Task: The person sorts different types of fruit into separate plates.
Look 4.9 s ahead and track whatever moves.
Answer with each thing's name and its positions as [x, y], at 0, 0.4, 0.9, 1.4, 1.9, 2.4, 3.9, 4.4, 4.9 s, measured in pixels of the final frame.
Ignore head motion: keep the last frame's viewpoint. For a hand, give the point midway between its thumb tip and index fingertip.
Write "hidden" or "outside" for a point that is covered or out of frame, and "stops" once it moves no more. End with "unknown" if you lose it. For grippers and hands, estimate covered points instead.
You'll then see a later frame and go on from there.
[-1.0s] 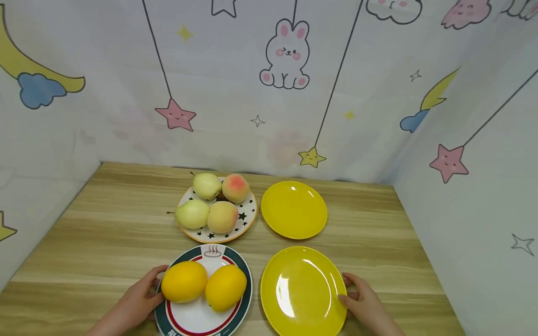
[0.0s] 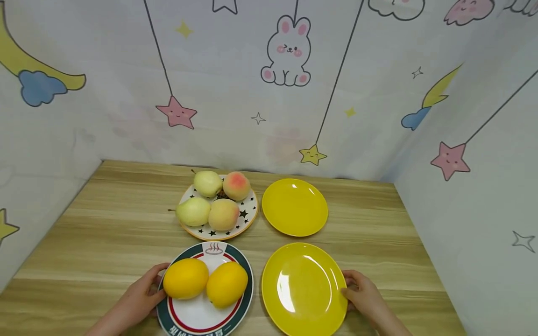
pale green pear: [193, 212] [193, 212] [193, 212] [193, 212] [193, 212] [196, 211] [196, 206] [200, 195] [221, 192]
left hand: [168, 274] [165, 275] [156, 250] [177, 218] [195, 204] [203, 208] [206, 206] [208, 195] [230, 193]

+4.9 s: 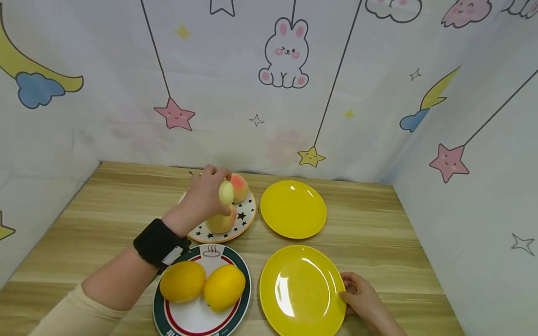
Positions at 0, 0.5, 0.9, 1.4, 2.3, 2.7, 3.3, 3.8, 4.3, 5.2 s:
pale green pear: [219, 194] [247, 204] [270, 223] [286, 249] [309, 303] [306, 312] stops
left hand: [227, 195] [255, 205] [277, 225] [294, 253] [319, 310] [315, 319] [324, 317] [329, 296] [317, 268] [246, 196]

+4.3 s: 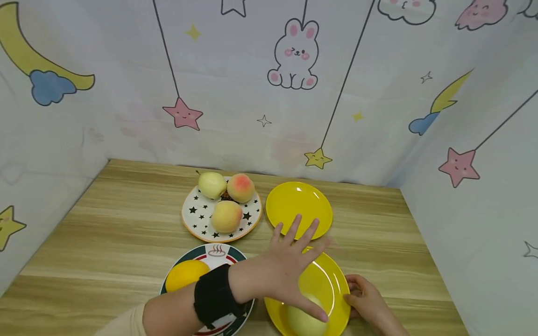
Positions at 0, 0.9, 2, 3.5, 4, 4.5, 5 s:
left hand: [324, 271] [253, 196] [215, 181] [225, 183] [222, 185] [220, 182] [221, 179]

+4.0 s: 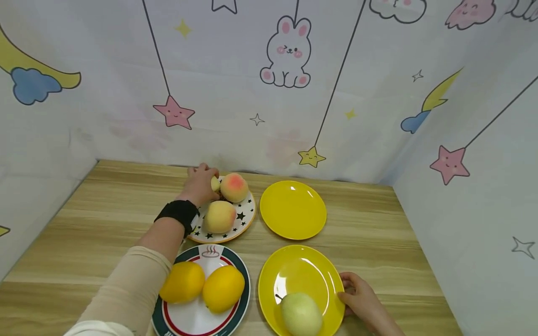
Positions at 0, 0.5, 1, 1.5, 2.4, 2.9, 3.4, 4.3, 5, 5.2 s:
pale green pear: [208, 184] [204, 179] [204, 176] [216, 176] [257, 196] [282, 220] [300, 235] [314, 267] [314, 274] [314, 275]
left hand: [216, 185] [213, 182] [214, 179] [224, 177] [264, 201] [288, 226] [305, 244] [317, 279] stops

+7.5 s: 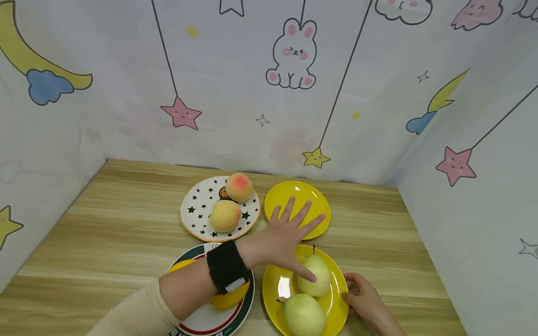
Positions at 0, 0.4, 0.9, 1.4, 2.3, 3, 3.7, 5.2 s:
yellow-pink peach: [225, 216] [225, 216] [225, 216] [225, 216] [225, 216] [225, 216] [228, 216] [236, 211]
left hand: [314, 244] [289, 217] [243, 202] [229, 206] [232, 210] [235, 212] [239, 216] [245, 214]
right hand: [335, 283] [335, 283] [334, 284] [341, 240] [316, 203] [318, 209] stops

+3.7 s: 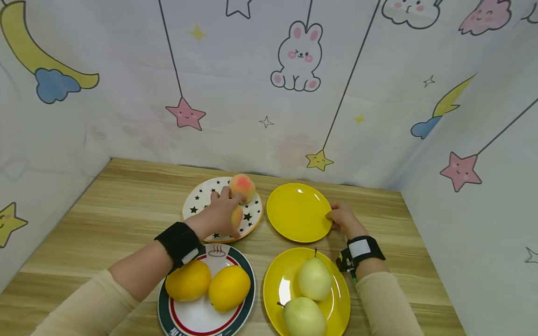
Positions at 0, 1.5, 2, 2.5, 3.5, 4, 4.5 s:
yellow-pink peach: [230, 217] [239, 212] [252, 208] [269, 208] [285, 213] [296, 216] [296, 218]
left hand: [241, 217] [247, 215] [259, 212] [275, 212] [292, 216] [302, 218] [302, 220]

